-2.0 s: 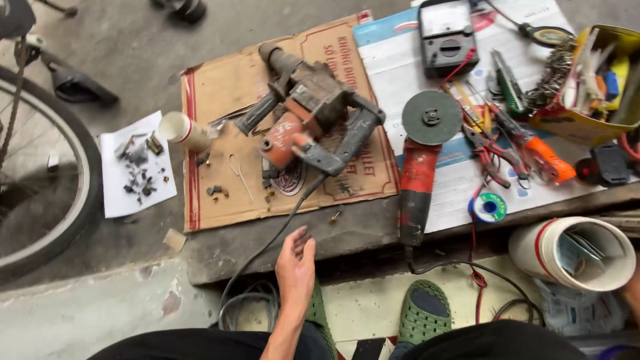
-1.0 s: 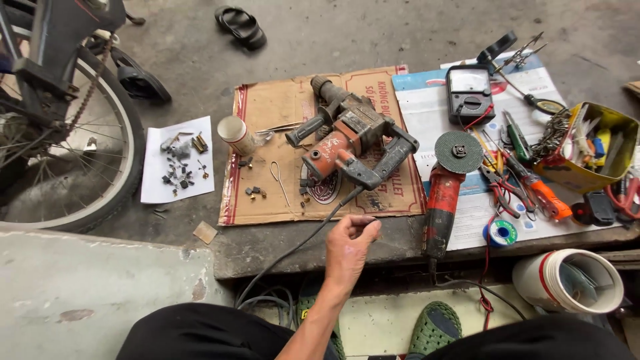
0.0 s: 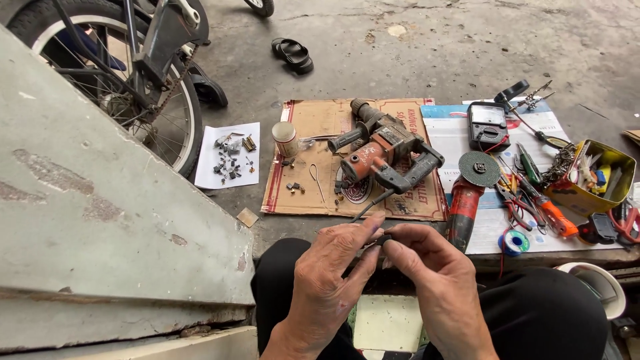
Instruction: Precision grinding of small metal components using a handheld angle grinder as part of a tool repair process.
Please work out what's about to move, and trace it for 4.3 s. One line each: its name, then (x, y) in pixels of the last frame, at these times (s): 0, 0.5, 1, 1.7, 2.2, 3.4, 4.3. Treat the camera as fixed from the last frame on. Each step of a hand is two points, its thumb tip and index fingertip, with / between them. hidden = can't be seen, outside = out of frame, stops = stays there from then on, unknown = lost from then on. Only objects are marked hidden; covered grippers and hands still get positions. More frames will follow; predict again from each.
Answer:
carbon brush with brass cap: (383, 239) (374, 199) (342, 167) (352, 141) stops
left hand: (378, 255)/(380, 216) (373, 208)/(365, 177) (338, 173)/(340, 169) (354, 146)/(352, 149) stops
right hand: (394, 251)/(390, 234) (393, 213)/(386, 201) (353, 176)/(348, 173) (393, 210)/(397, 206) (392, 210)/(397, 208) (393, 211)/(399, 208) (396, 217)/(400, 212)

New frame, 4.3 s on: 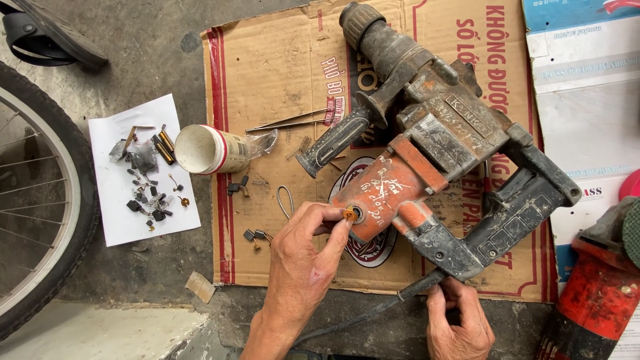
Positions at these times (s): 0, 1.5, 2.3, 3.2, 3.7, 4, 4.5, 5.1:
carbon brush with brass cap: (350, 214) (339, 246) outside outside outside outside outside outside
left hand: (347, 228)/(347, 218) (329, 255)/(337, 248) outside outside outside outside outside outside
right hand: (434, 292)/(443, 282) (436, 297)/(445, 286) outside outside outside outside outside outside

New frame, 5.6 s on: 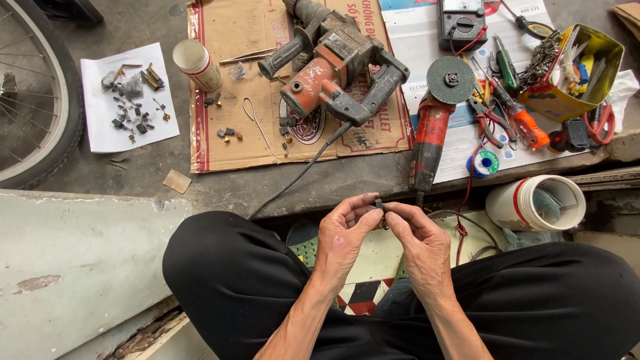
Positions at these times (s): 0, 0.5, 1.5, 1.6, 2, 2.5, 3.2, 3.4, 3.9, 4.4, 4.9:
carbon brush with brass cap: (379, 205) (376, 208) (295, 206) (278, 203) (271, 195) (284, 177) (360, 234) (368, 242) (371, 243) (368, 240) (365, 239)
small worn carbon brush: (285, 146) (285, 146) (285, 146) (285, 146) (283, 135) (303, 172) (366, 233) (374, 240) (376, 241) (373, 238) (370, 238)
left hand: (378, 217)/(378, 196) (371, 205)/(375, 201) (286, 203)/(288, 194) (271, 205)/(274, 198) (264, 198)/(267, 193) (282, 184)/(283, 173) (362, 249)/(356, 230) (371, 256)/(366, 241) (371, 256)/(367, 240) (369, 253)/(365, 238) (365, 251)/(361, 237)
right hand: (389, 221)/(386, 206) (381, 222)/(383, 206) (310, 198)/(310, 186) (297, 171)/(299, 162) (282, 140)/(288, 139) (311, 176)/(308, 166) (375, 234)/(372, 227) (381, 242)/(377, 232) (380, 244)/(376, 235) (377, 240)/(372, 235) (375, 240)/(372, 236)

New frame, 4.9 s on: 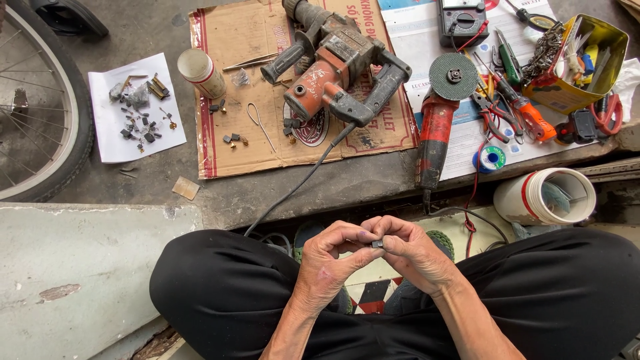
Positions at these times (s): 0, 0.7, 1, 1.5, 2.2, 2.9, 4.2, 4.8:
red and black angle grinder: (437, 122) (437, 122) (437, 122) (437, 122) (437, 122) (437, 122) (437, 122) (457, 124)
carbon brush with brass cap: (376, 244) (373, 240) (373, 240) (369, 239) (291, 160) (390, 154) (423, 148) (389, 169)
small worn carbon brush: (381, 243) (378, 238) (378, 238) (373, 237) (297, 159) (304, 142) stops
left hand: (377, 257)/(372, 243) (376, 253)/(371, 238) (376, 253)/(371, 238) (372, 251)/(367, 237) (285, 156)/(280, 159) (385, 145)/(384, 145) (412, 151)/(418, 150) (386, 174)/(387, 166)
right hand: (386, 244)/(382, 240) (383, 240)/(380, 237) (383, 240)/(379, 237) (380, 240)/(378, 238) (298, 154)/(299, 153) (387, 168)/(392, 151) (425, 156)/(425, 152) (443, 121)/(446, 137)

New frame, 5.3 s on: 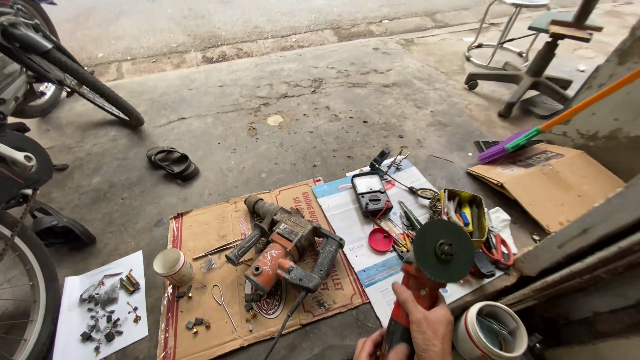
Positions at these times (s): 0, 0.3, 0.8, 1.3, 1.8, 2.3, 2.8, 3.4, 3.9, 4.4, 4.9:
red and black angle grinder: (420, 290) (443, 303) (418, 275) (405, 279) (411, 342) outside outside outside outside outside outside
carbon brush with brass cap: (341, 350) (348, 358) outside outside (327, 356) (334, 347) outside outside outside (347, 324) (351, 324)
left hand: (403, 350)/(390, 334) outside/(414, 341) outside outside outside/(310, 326) (326, 352)/(328, 336) outside outside outside (341, 328)/(342, 321) (348, 330)/(348, 322)
right hand: (398, 289)/(411, 286) (476, 292)/(429, 260) (422, 258)/(409, 250) (400, 266)/(397, 260) (404, 327)/(397, 322) outside outside outside outside outside outside

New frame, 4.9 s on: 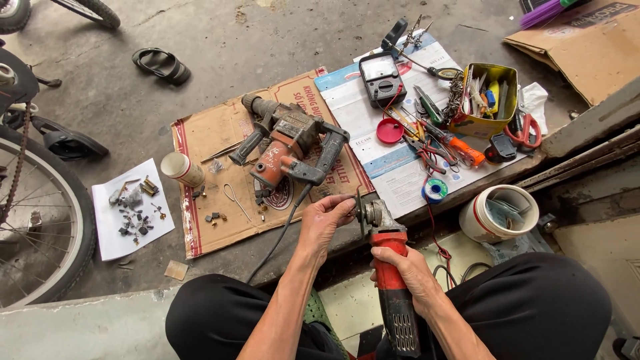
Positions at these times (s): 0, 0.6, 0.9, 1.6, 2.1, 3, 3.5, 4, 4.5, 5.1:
red and black angle grinder: (390, 266) (392, 268) (390, 269) (391, 270) (391, 271) (391, 272) (398, 274) (404, 273) stops
carbon brush with brass cap: (355, 200) (357, 200) (353, 204) (353, 204) (352, 204) (352, 204) (351, 222) (342, 234) (343, 233) (343, 227)
left hand: (352, 204)/(353, 199) (353, 204)/(354, 200) (350, 206)/(351, 202) (351, 207)/(351, 204) (352, 208)/(351, 204) (351, 208)/(352, 204) (346, 226)/(348, 218) (341, 247)/(338, 226) (342, 245)/(339, 232) (340, 239)/(338, 225)
right hand: (378, 251)/(376, 255) (378, 254)/(377, 257) (376, 255)/(376, 256) (377, 257)/(376, 258) (377, 258)/(375, 259) (377, 258)/(376, 259) (386, 255)/(383, 260) (393, 254)/(388, 261) (392, 253)/(388, 258) (390, 250)/(387, 254)

